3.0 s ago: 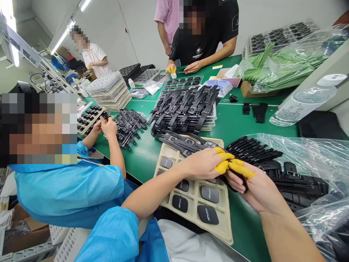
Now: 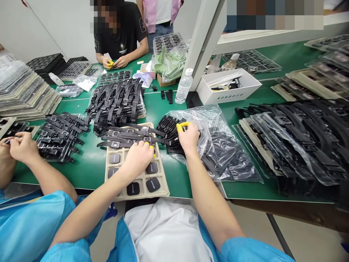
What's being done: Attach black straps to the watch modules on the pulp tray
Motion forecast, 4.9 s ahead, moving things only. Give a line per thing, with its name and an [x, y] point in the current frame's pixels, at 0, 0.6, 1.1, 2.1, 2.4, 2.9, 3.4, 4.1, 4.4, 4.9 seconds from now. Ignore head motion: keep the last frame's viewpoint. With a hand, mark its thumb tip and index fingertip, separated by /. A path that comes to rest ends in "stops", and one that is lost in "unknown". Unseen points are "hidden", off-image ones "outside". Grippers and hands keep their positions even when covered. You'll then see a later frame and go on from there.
black watch module: [151, 152] [143, 133] [148, 139] [151, 140] [151, 140] [152, 142] stops
black watch strap: [182, 131] [176, 131] [157, 147] stops
left hand: [150, 154]/[147, 155] [148, 133]/[145, 133] [147, 145]/[151, 136] [146, 145]/[156, 135] [146, 144]/[156, 134] [151, 147]/[154, 136] [149, 148]/[154, 139] [149, 148]/[153, 141] [149, 147]/[155, 139] [151, 150]/[152, 141]
right hand: [178, 125]/[180, 127] [171, 128]/[171, 127] [151, 141]/[151, 143] [151, 143]/[153, 146] [152, 141]/[155, 144] [152, 141]/[156, 146] [152, 142]/[157, 147] [152, 143]/[155, 147] stops

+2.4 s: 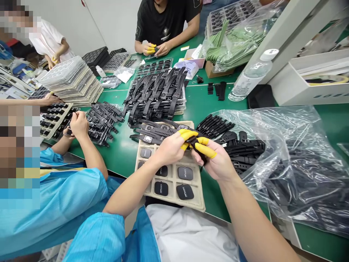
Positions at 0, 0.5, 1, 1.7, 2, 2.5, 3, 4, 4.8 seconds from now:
black watch module: [191, 140] [191, 143] [190, 143] [189, 145] [191, 144] [189, 145] [189, 142] [190, 143] [182, 140]
left hand: [183, 144]/[198, 134] [190, 148]/[195, 136] [186, 148]/[194, 139] [186, 149]/[192, 142] [186, 147]/[194, 139] [187, 151]/[190, 141] [187, 147]/[195, 139] [188, 147]/[195, 141] [193, 144]/[192, 137]

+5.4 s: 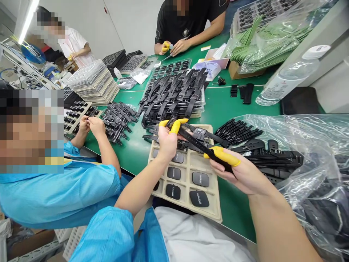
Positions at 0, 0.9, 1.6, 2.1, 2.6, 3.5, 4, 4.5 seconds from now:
black watch module: [171, 124] [208, 146] [205, 141] [207, 142] [209, 143] [207, 148] [205, 146] [191, 151]
black watch strap: [194, 141] [209, 167] [206, 164] [206, 164] [206, 163] [204, 167] [189, 140] [169, 143]
black watch strap: [221, 160] [221, 159] [223, 159] [226, 159] [226, 159] [225, 158] [226, 151] [214, 159]
left hand: [181, 117]/[172, 122] [202, 148]/[219, 140] [201, 144]/[218, 137] [199, 145]/[219, 136] [205, 147]/[223, 136] [205, 151]/[216, 141] [197, 140]/[206, 125] [173, 144]/[177, 145]
right hand: [213, 149]/[207, 158] [212, 148]/[212, 153] [214, 147]/[212, 151] [214, 146]/[212, 150] [217, 144]/[216, 148] [213, 145]/[214, 151] [214, 147]/[211, 145] [219, 159]/[216, 157]

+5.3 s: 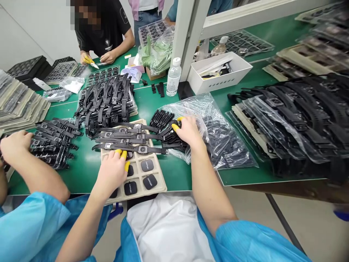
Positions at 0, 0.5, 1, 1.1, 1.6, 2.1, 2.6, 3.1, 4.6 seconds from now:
black watch module: [129, 154] [127, 155] [130, 152] [134, 146] [137, 132] [141, 137] [143, 136] [146, 140] [117, 130]
black watch strap: hidden hidden [171, 131] [172, 130] [159, 132] [152, 150] [155, 147] [156, 148] [135, 143]
left hand: [124, 162]/[124, 157] [127, 158]/[125, 157] [128, 155]/[131, 152] [133, 150]/[136, 145] [140, 135]/[140, 129] [137, 142]/[148, 132] [141, 140]/[148, 129] [143, 144]/[149, 136] [120, 126]/[118, 124]
right hand: [174, 124]/[176, 121] [166, 138]/[162, 134] [168, 137]/[165, 135] [170, 134]/[166, 133] [156, 130]/[158, 124] [143, 141]/[143, 145] [146, 137]/[147, 141] [145, 139]/[151, 147] [144, 142]/[150, 143]

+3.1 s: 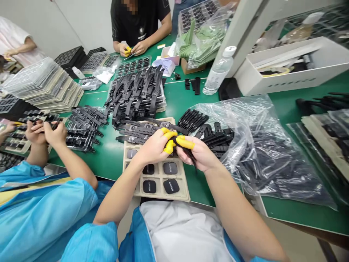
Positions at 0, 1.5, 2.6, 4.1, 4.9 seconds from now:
black watch module: [173, 140] [143, 124] [170, 138] [172, 141] [147, 149]
black watch strap: [187, 151] [151, 146] [171, 158] [171, 167] [135, 152]
black watch strap: hidden [183, 150] [184, 149] [183, 146] [164, 152]
left hand: [170, 144]/[178, 136] [148, 121]/[145, 118] [166, 141]/[180, 131] [168, 144]/[178, 129] [130, 147]/[135, 147]
right hand: [175, 139]/[179, 149] [174, 143]/[178, 144] [175, 140]/[176, 143] [174, 140]/[175, 142] [167, 152]/[163, 150]

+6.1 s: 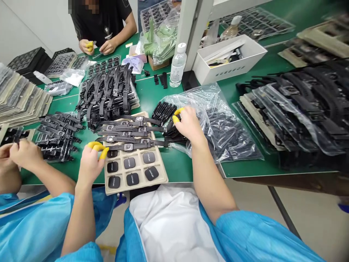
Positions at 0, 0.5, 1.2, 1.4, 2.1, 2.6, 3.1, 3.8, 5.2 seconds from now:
black watch module: [112, 154] [112, 154] [114, 152] [112, 153] [138, 123] [143, 131] [145, 129] [144, 130] [125, 122]
black watch strap: hidden hidden [185, 118] [189, 115] [155, 133] [154, 138] [156, 136] [156, 136] [143, 134]
left hand: [104, 151]/[106, 148] [107, 163]/[109, 164] [113, 155]/[112, 153] [112, 154]/[113, 152] [140, 128]/[142, 117] [138, 135]/[149, 124] [144, 135]/[150, 122] [145, 135]/[147, 124] [131, 122]/[128, 121]
right hand: [174, 118]/[171, 116] [178, 124]/[183, 119] [176, 117]/[184, 114] [183, 105]/[192, 104] [150, 129]/[152, 133] [145, 133]/[148, 136] [148, 130]/[150, 132] [148, 128]/[150, 133] [145, 132]/[146, 142]

